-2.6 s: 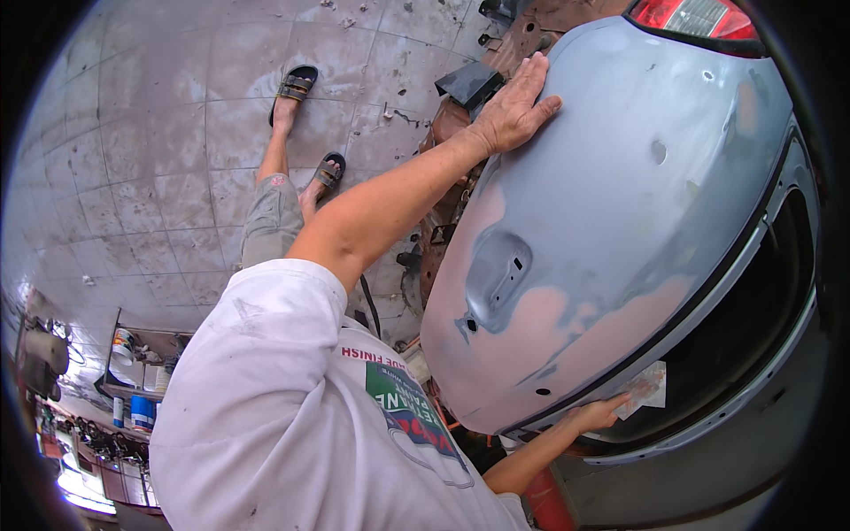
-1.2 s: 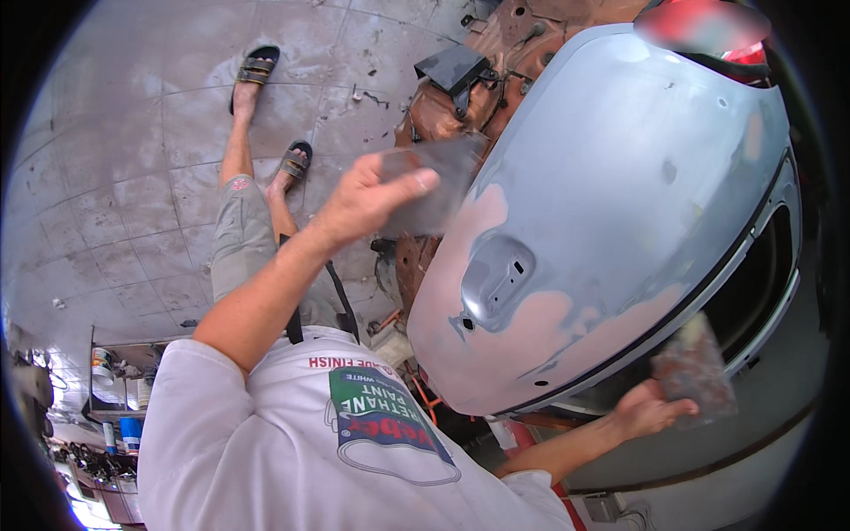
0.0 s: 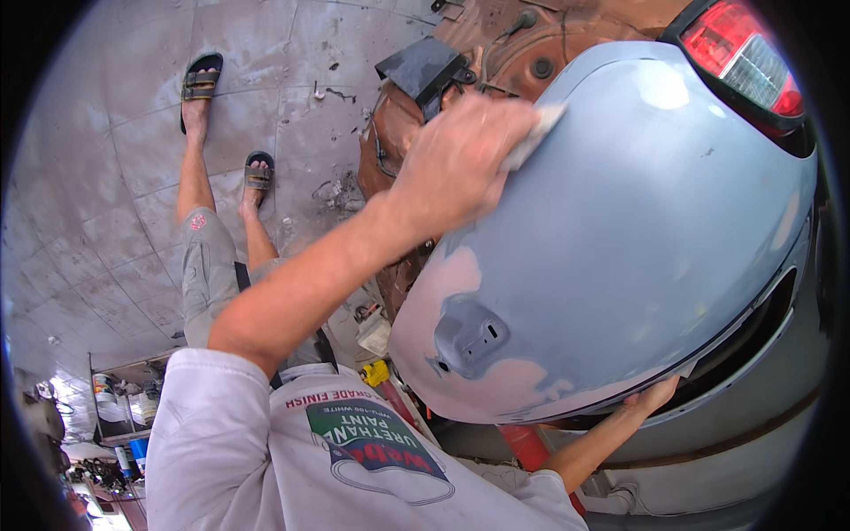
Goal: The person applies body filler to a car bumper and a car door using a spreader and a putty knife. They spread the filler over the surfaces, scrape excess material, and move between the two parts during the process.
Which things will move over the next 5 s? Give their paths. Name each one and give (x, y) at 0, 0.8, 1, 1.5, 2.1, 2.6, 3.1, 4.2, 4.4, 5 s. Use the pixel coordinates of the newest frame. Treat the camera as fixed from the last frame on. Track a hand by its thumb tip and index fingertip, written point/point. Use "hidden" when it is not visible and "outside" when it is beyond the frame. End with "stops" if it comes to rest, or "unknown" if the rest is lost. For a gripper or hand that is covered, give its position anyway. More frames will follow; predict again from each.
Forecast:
plain metal filler spreader: (534, 135) (563, 130) (540, 19) (522, 113) (521, 126) (419, 28) (393, 68) (390, 290) (412, 275) (397, 324)
rust-stained metal mixing plate: (680, 372) (672, 384) (671, 382) (672, 386) (671, 388) (660, 381) (672, 362) (721, 327) (722, 333) (709, 347)
left hand: (503, 152)/(535, 114) (534, 140)/(561, 103) (540, 43)/(535, 37) (523, 88)/(511, 68) (521, 97)/(507, 81) outside/(393, 3) (395, 54)/(388, 49) (390, 280)/(431, 208) (424, 264)/(489, 192) (389, 314)/(449, 254)
right hand: (677, 359)/(673, 345) (667, 368)/(663, 357) (667, 365)/(663, 357) (668, 369)/(661, 361) (668, 372)/(660, 364) (653, 379)/(646, 370) (670, 361)/(659, 346) (707, 323)/(692, 300) (705, 325)/(692, 304) (694, 336)/(686, 320)

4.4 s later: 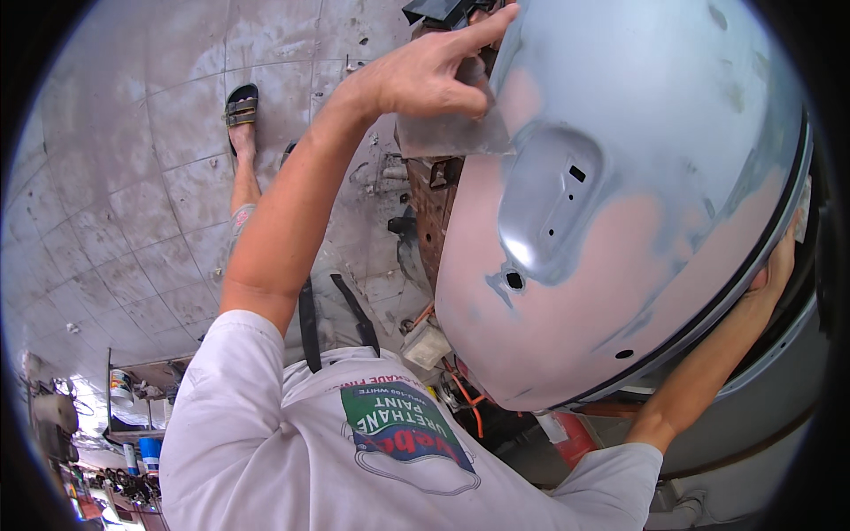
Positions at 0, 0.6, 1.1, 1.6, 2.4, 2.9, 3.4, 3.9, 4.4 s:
plain metal filler spreader: (458, 130) (444, 205) (317, 145) (185, 464) (287, 505) outside hidden hidden hidden
rust-stained metal mixing plate: (804, 210) (798, 236) (787, 227) (341, 411) (256, 513) outside (148, 507) (147, 491) (143, 505)
left hand: (471, 105)/(524, 22) (434, 196)/(499, 114) (308, 125)/(320, 122) (177, 500)/(162, 440) (272, 516)/(264, 501) outside (174, 513)/(171, 517) (154, 496)/(147, 494) (150, 507)/(147, 505)
right hand: (787, 205)/(766, 193) (781, 225)/(767, 218) (795, 240)/(776, 225) (387, 418)/(351, 385) (258, 521)/(232, 513) outside (143, 522)/(134, 506) (137, 503)/(120, 476) (149, 514)/(131, 498)

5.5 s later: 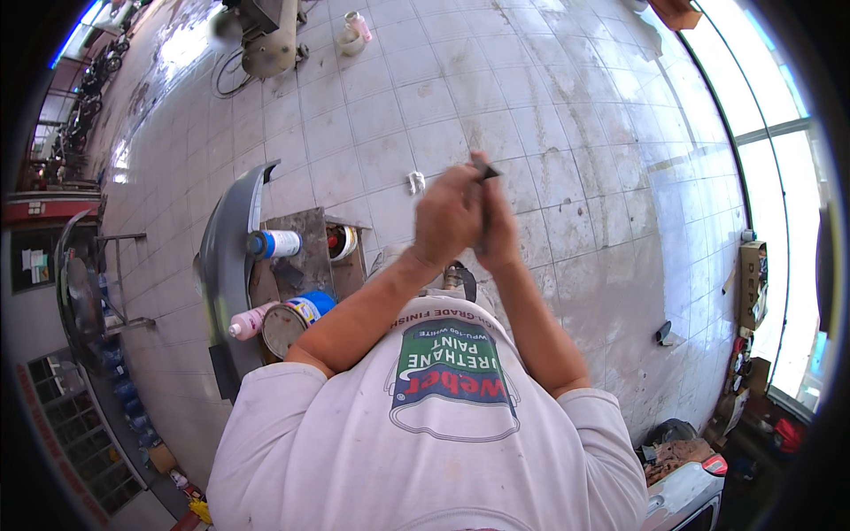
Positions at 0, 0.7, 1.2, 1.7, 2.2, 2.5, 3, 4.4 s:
plain metal filler spreader: hidden (314, 9) (242, 54) (190, 57) (185, 63) (156, 90) (119, 184) (84, 252)
rust-stained metal mixing plate: (485, 171) (337, 30) (292, 3) (212, 32) (164, 61) (147, 89) (119, 162) (90, 251)
left hand: (476, 190)/(473, 178) (307, 7)/outside (223, 59)/(233, 64) (200, 49)/(199, 51) (179, 60)/(186, 65) (141, 92)/(159, 93) (121, 185)/(126, 181) (86, 248)/(84, 255)
right hand: (504, 179)/(476, 155) (339, 20)/(336, 27) outside/(292, 1) (210, 28)/(211, 34) (167, 60)/(165, 63) (151, 84)/(149, 90) (121, 150)/(122, 162) (86, 249)/(90, 254)

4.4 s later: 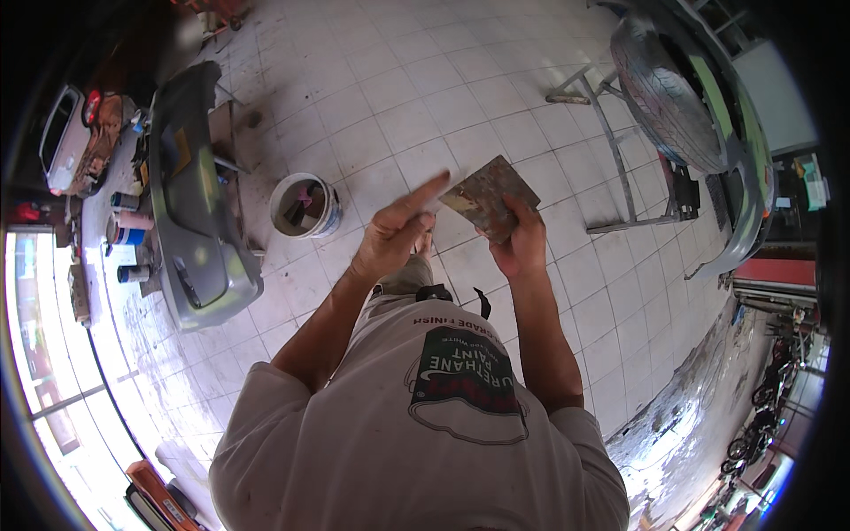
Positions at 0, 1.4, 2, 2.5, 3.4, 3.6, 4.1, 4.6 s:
plain metal filler spreader: (438, 194) (309, 54) (290, 32) (290, 48) (234, 63) (199, 54) (175, 57) (163, 78)
rust-stained metal mixing plate: (490, 198) (456, 32) (468, 24) (410, 14) outside outside (225, 7) (172, 53)
left hand: (423, 209)/(433, 183) (295, 54)/(277, 59) (290, 36)/(284, 32) (286, 52)/(287, 59) (232, 63)/(232, 68) (199, 54)/(195, 61) (173, 56)/(173, 63) (162, 78)/(162, 82)
right hand: (510, 199)/(500, 186) (465, 26)/(460, 40) (469, 29)/(476, 34) (414, 15)/(417, 20) outside outside (210, 13)/(221, 12) (164, 61)/(166, 61)

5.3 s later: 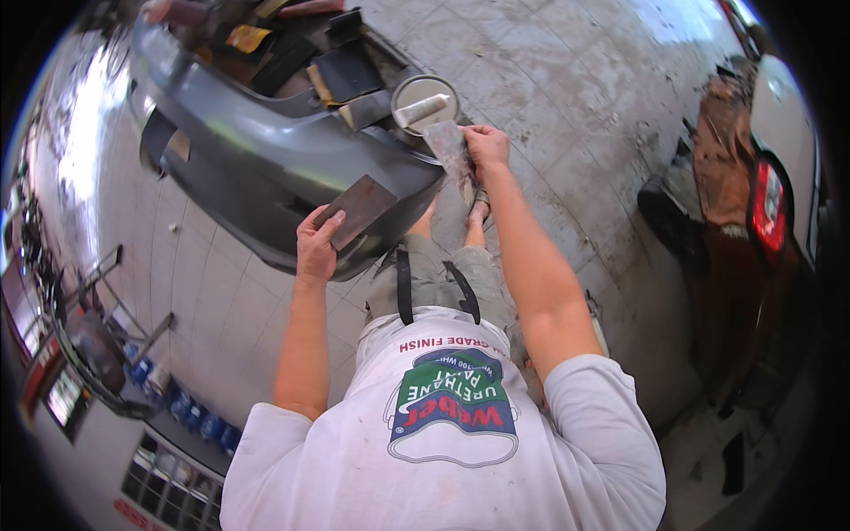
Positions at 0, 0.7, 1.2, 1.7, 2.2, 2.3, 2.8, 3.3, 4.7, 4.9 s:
plain metal filler spreader: (355, 211) (323, 185) (412, 100) (425, 112) (419, 114) (421, 116) (385, 103) (329, 99) (688, 320) (665, 253)
rust-stained metal mixing plate: (452, 157) (450, 147) (502, 221) (499, 237) (501, 228) (503, 228) (476, 185) (448, 144) (694, 269) (704, 286)
round metal can lid: (425, 104) (427, 107) (472, 173) (481, 193) (480, 183) (481, 183) (452, 136) (428, 106) (428, 116) (428, 116)
small white hardener tube: (422, 109) (425, 107) (470, 176) (477, 194) (476, 186) (477, 187) (447, 140) (424, 109) (432, 112) (432, 112)
left hand: (339, 214)/(340, 207) (311, 188)/(314, 182) (407, 104)/(407, 96) (419, 112)/(418, 103) (411, 111)/(409, 105) (412, 112)/(411, 106) (372, 102)/(375, 102) (310, 107)/(311, 97) (638, 354)/(672, 355) (627, 265)/(668, 266)
right hand: (458, 130)/(460, 132) (459, 117)/(463, 123) (501, 184)/(505, 188) (504, 204)/(508, 206) (507, 193)/(510, 195) (508, 192)/(511, 195) (481, 142)/(486, 145) (458, 112)/(464, 116) (699, 275)/(697, 255) (713, 296)/(714, 270)

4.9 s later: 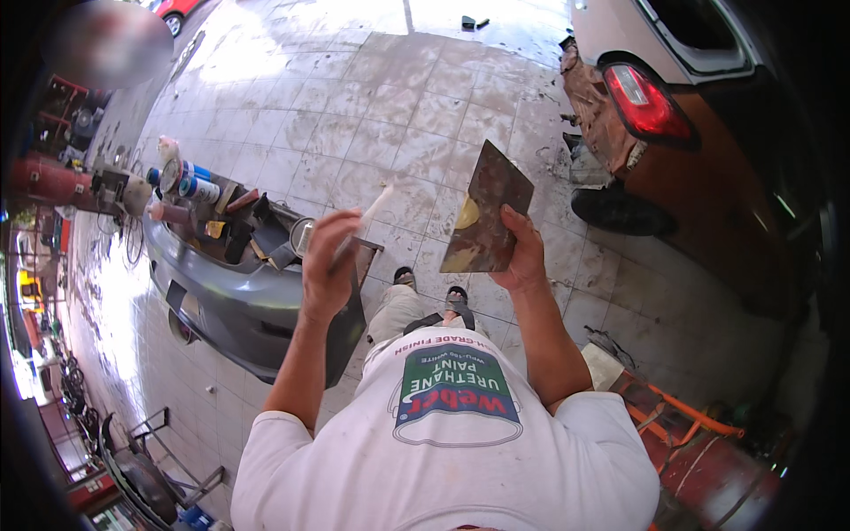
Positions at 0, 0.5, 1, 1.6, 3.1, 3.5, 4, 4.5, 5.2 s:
plain metal filler spreader: (368, 218) (452, 174) (474, 165) (531, 135) (508, 137) (463, 163) (425, 145) (432, 57) (546, 16)
rust-stained metal mixing plate: (487, 212) (468, 233) (470, 226) (490, 196) (488, 198) (478, 212) (434, 204) (523, 103) (572, 28)
small white hardener tube: (304, 238) (304, 238) (298, 225) (413, 208) (425, 213) (341, 228) (293, 238) hidden hidden
left hand: (355, 243)/(358, 222) (361, 215)/(348, 198) (305, 229)/(300, 220) (428, 221)/(420, 210) (441, 231)/(424, 226) (315, 240)/(312, 239) (350, 189)/(357, 188) (417, 66)/(421, 43) (526, 28)/(540, 15)
right hand: (507, 211)/(487, 194) (476, 226)/(468, 216) (481, 219)/(479, 209) (498, 191)/(492, 181) (487, 206)/(490, 201) (490, 200)/(481, 196) (444, 194)/(444, 194) (535, 107)/(522, 102) (568, 43)/(568, 32)

